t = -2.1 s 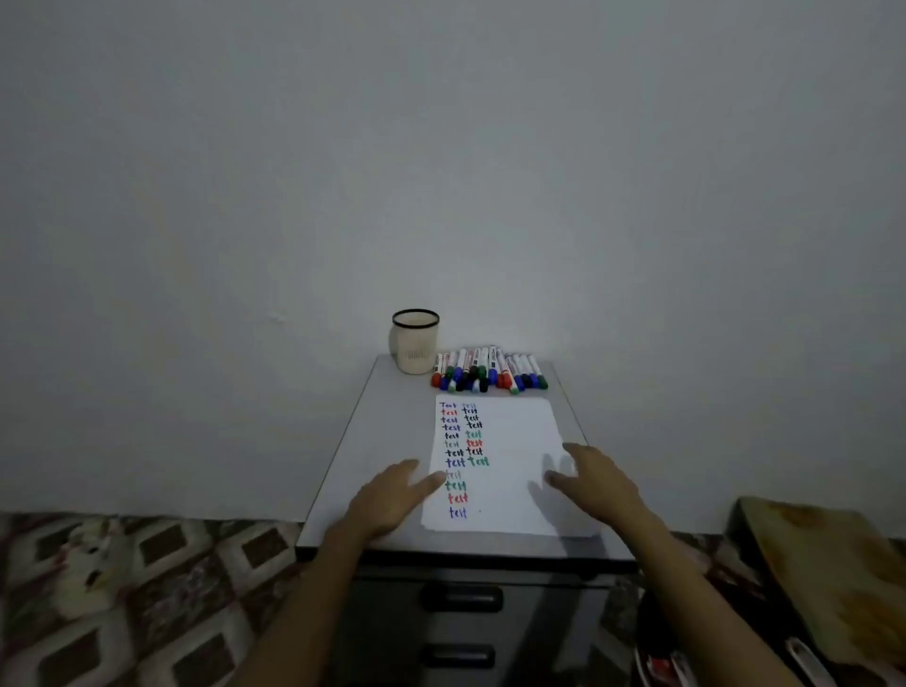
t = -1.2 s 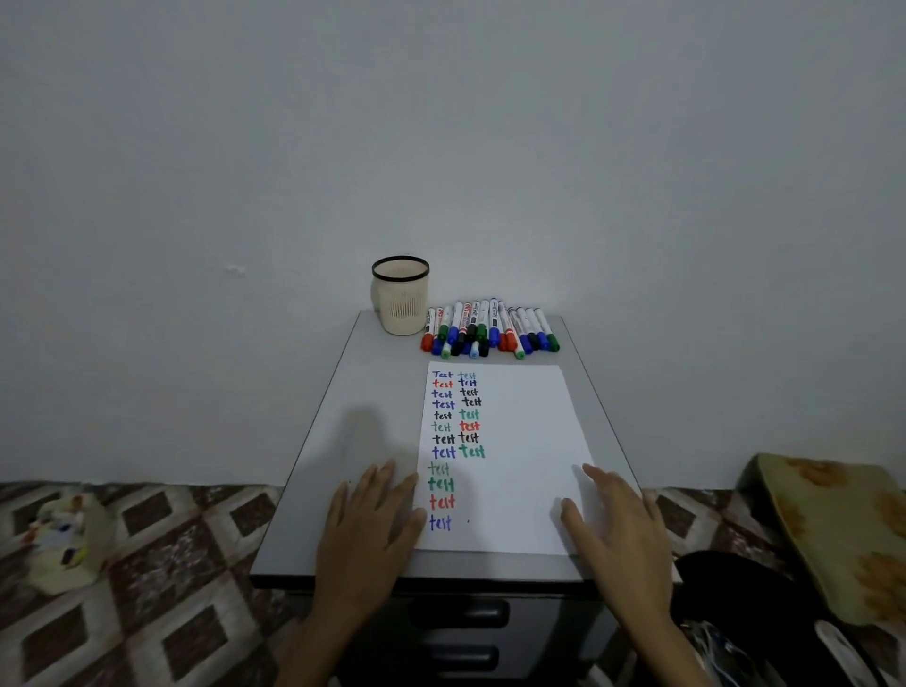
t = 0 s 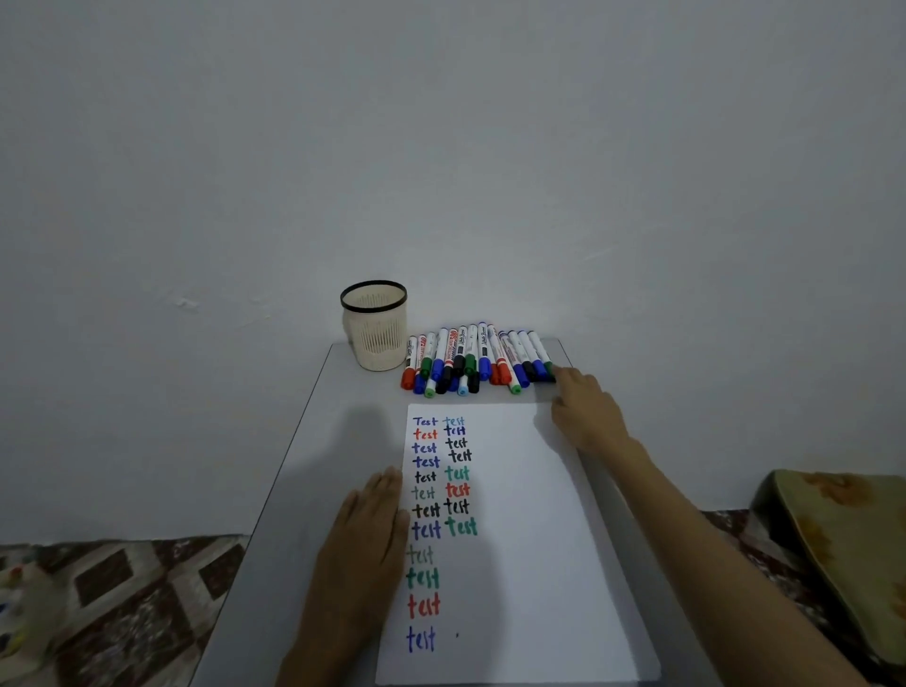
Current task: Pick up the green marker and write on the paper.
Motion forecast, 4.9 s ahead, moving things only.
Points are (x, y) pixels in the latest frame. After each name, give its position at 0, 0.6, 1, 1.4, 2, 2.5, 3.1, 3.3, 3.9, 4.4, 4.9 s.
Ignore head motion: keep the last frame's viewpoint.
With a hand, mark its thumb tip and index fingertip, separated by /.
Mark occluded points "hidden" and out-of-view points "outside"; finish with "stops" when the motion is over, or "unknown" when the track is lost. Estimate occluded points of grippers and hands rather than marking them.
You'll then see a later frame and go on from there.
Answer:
green whiteboard marker: (542, 354) (544, 354) (552, 366) (553, 374) (522, 473) (550, 513) (537, 501) (522, 502) (539, 508) (510, 494) (517, 497)
left hand: (406, 499)/(393, 454) (410, 509)/(397, 458) (412, 515)/(400, 468) (412, 513)/(400, 470) (444, 505)/(441, 457) (514, 542)/(505, 559) (507, 530)/(516, 525) (497, 537)/(502, 521) (394, 554)/(403, 535) (394, 556)/(392, 527) (394, 562)/(397, 530)
right hand: (562, 398)/(555, 364) (556, 385)/(552, 375) (551, 382)/(557, 376) (560, 387)/(558, 387) (477, 482)/(491, 484) (504, 487)/(523, 514) (492, 476)/(524, 509) (488, 466)/(510, 501) (483, 503)/(499, 499) (453, 492)/(485, 504) (466, 494)/(491, 507)

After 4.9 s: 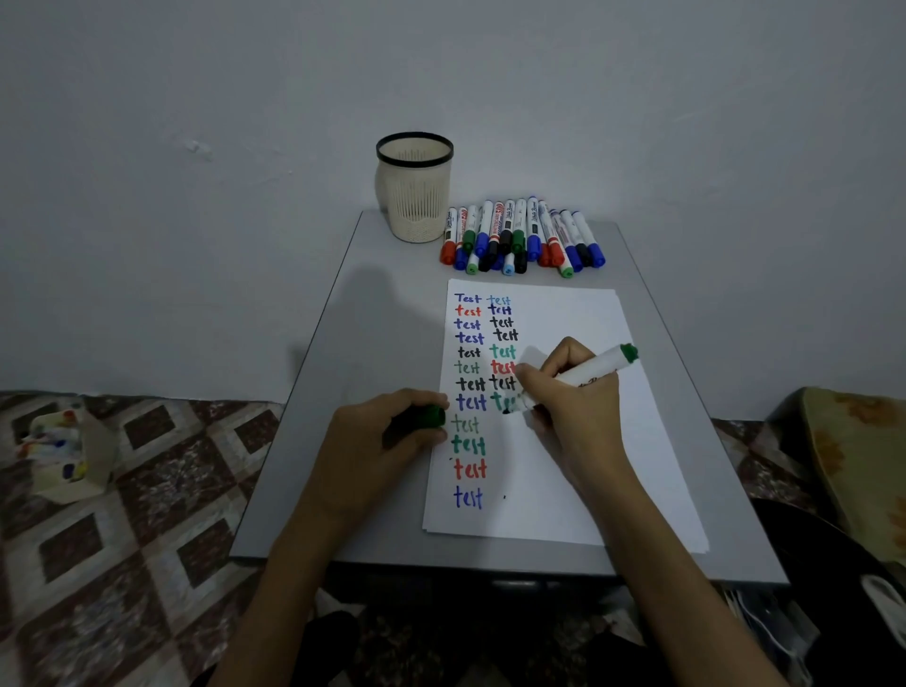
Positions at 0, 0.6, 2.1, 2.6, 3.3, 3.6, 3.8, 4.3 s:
green whiteboard marker: (575, 377) (566, 380) (576, 380) (576, 380) (600, 376) (574, 363) (564, 386) (506, 414)
left hand: (439, 428)/(443, 399) (442, 435)/(443, 401) (444, 434)/(443, 403) (440, 436)/(443, 403) (442, 434)/(443, 401) (450, 428)/(445, 402) (451, 434)/(436, 405) (455, 440)/(436, 407)
right hand: (516, 370)/(544, 385) (507, 381)/(536, 394) (519, 387)/(540, 396) (523, 385)/(548, 396) (535, 357)/(557, 374) (564, 328)/(554, 348) (532, 348)/(549, 382) (486, 386)/(511, 412)

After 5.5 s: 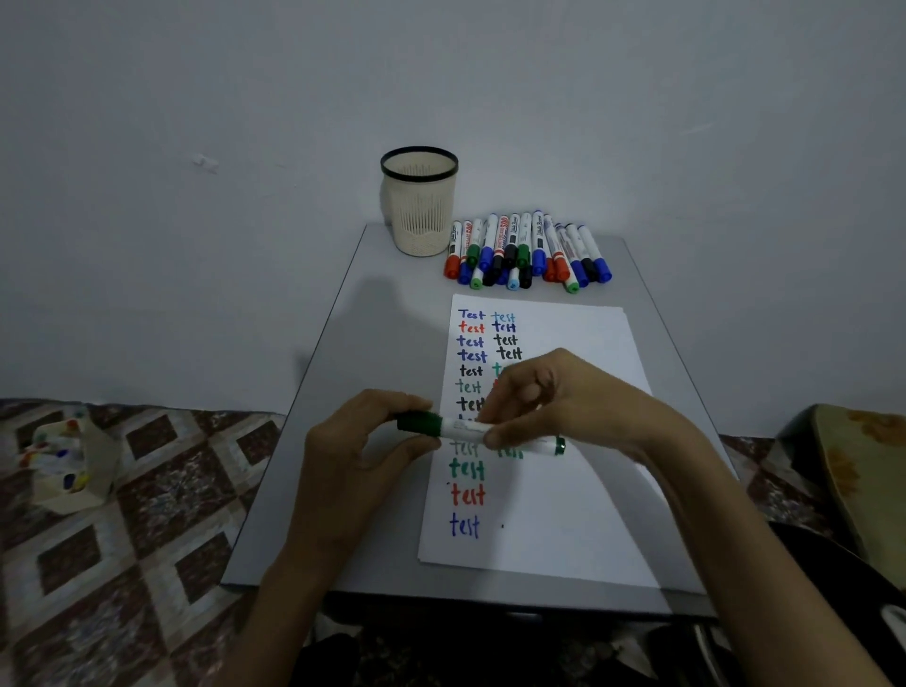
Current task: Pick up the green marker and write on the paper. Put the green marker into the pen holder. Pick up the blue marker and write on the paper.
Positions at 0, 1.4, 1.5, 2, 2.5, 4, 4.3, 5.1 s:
green whiteboard marker: (478, 432) (421, 172) (373, 239) stops
blue whiteboard marker: (595, 254) (595, 254) (595, 254) (595, 254) (595, 254) (540, 431) (521, 452) (549, 451)
cream pen holder with black rim: (420, 201) (413, 200) (404, 207) (380, 260) stops
left hand: (444, 434)/(424, 396) (432, 424)/(409, 371) (431, 422)/(408, 368) (427, 421)/(402, 358) (434, 421)/(404, 357) (469, 460)/(461, 393) (473, 471)/(475, 444) (516, 475)/(512, 454)
right hand: (492, 441)/(485, 425) (396, 192)/(434, 187) (387, 196)/(428, 189) (375, 256)/(411, 228) (378, 244)/(411, 201) (467, 444)/(496, 437) (482, 419)/(510, 454) (498, 432)/(533, 449)

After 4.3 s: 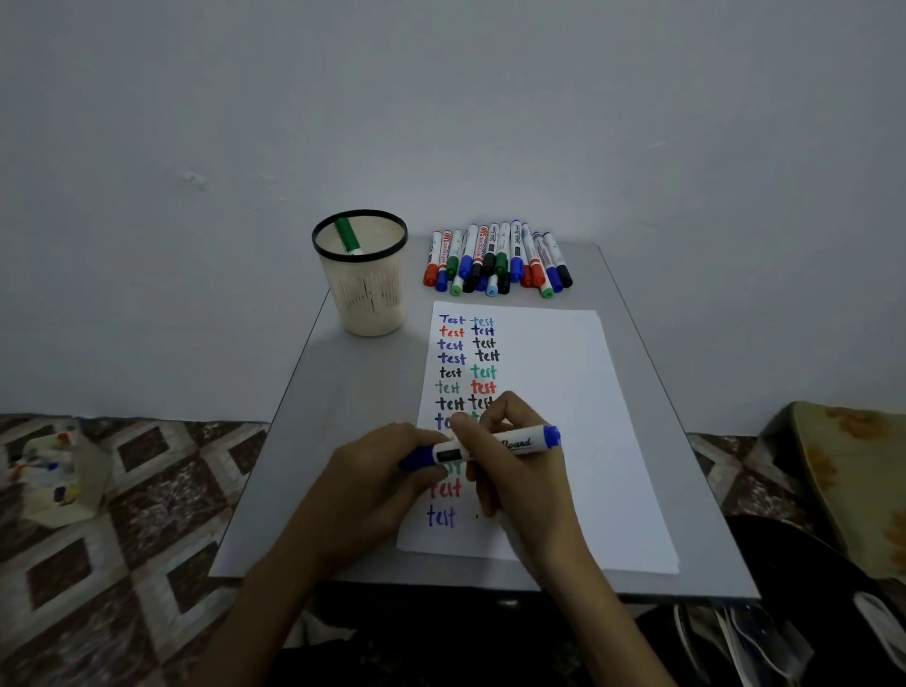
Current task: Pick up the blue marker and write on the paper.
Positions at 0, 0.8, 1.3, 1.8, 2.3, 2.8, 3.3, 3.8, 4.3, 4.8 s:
blue whiteboard marker: (491, 446) (511, 441) (584, 394) (557, 415) (549, 419) (543, 424) (541, 423) (545, 424) (550, 424) (557, 421)
left hand: (446, 464)/(450, 440) (483, 465)/(481, 446) (404, 438)/(429, 410) (412, 461)/(426, 436) stops
right hand: (455, 416)/(483, 448) (466, 425)/(497, 440) (556, 373)/(549, 383) (491, 407)/(522, 422) (487, 423)/(521, 433) (485, 433)/(518, 438) (483, 437)/(516, 441) (486, 433)/(522, 438) (495, 433)/(528, 440) (505, 423)/(536, 436)

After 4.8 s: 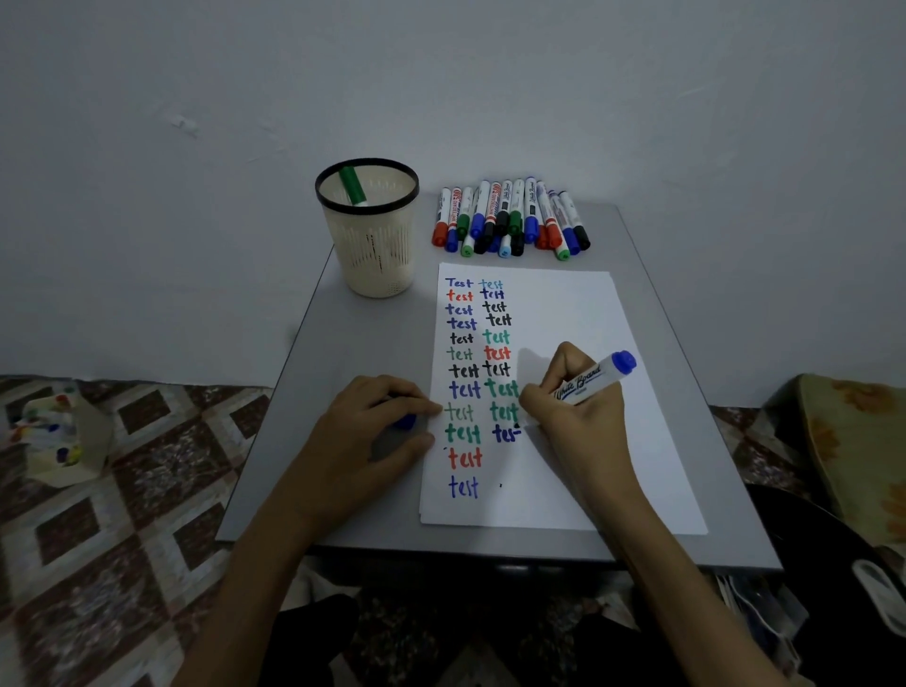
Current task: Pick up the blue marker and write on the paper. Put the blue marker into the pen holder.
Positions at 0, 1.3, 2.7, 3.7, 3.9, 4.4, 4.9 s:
blue whiteboard marker: (582, 387) (492, 404) (451, 412) (381, 173) (378, 183) (380, 176) (355, 187)
left hand: (429, 431)/(438, 404) (428, 418)/(434, 396) (417, 414)/(422, 388) (422, 412)/(408, 347) stops
right hand: (521, 389)/(555, 403) (485, 365)/(518, 396) (465, 421)/(464, 399) (376, 176)/(402, 167) (373, 177)/(398, 169) (354, 168)/(378, 157) (344, 180)/(370, 170)

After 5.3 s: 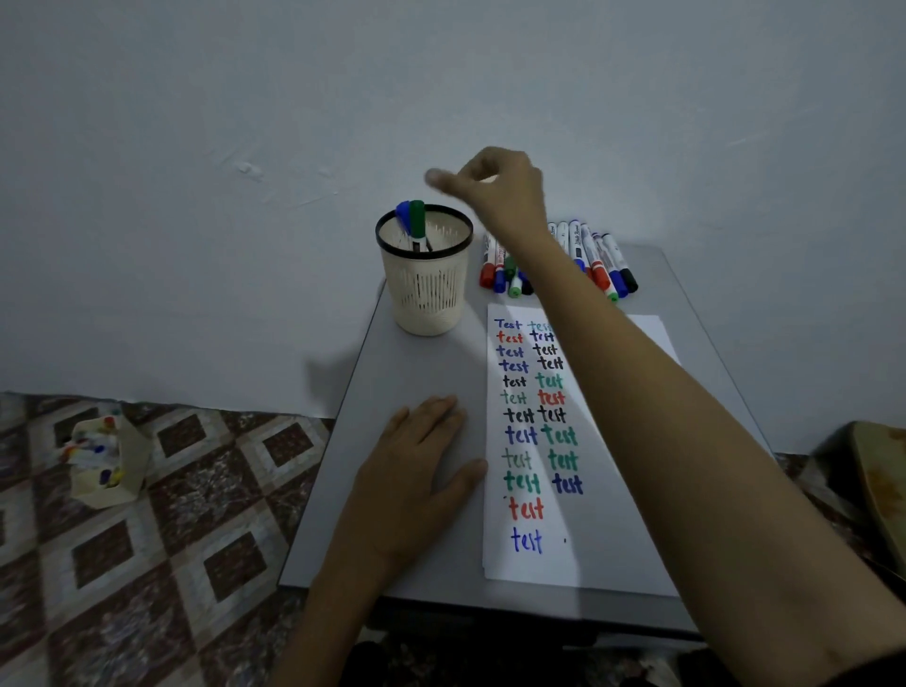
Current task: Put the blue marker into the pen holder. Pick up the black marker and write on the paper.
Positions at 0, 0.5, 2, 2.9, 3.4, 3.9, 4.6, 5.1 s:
black whiteboard marker: (620, 262) (621, 253) (622, 417) (652, 450) (633, 457) (634, 455) (667, 436) (667, 454)
left hand: (487, 460)/(468, 391) (487, 460)/(468, 394) (508, 473)/(494, 399) (587, 475)/(590, 455) (578, 482)/(575, 477) (582, 475)/(574, 476) (505, 472)/(512, 459) (510, 484)/(512, 461)
right hand: (426, 170)/(459, 188) (619, 279)/(630, 274) (534, 438)/(542, 433) (564, 440)/(601, 466) (553, 455)/(593, 475) (557, 453)/(600, 473) (609, 410)/(605, 415) (571, 442)/(617, 463)

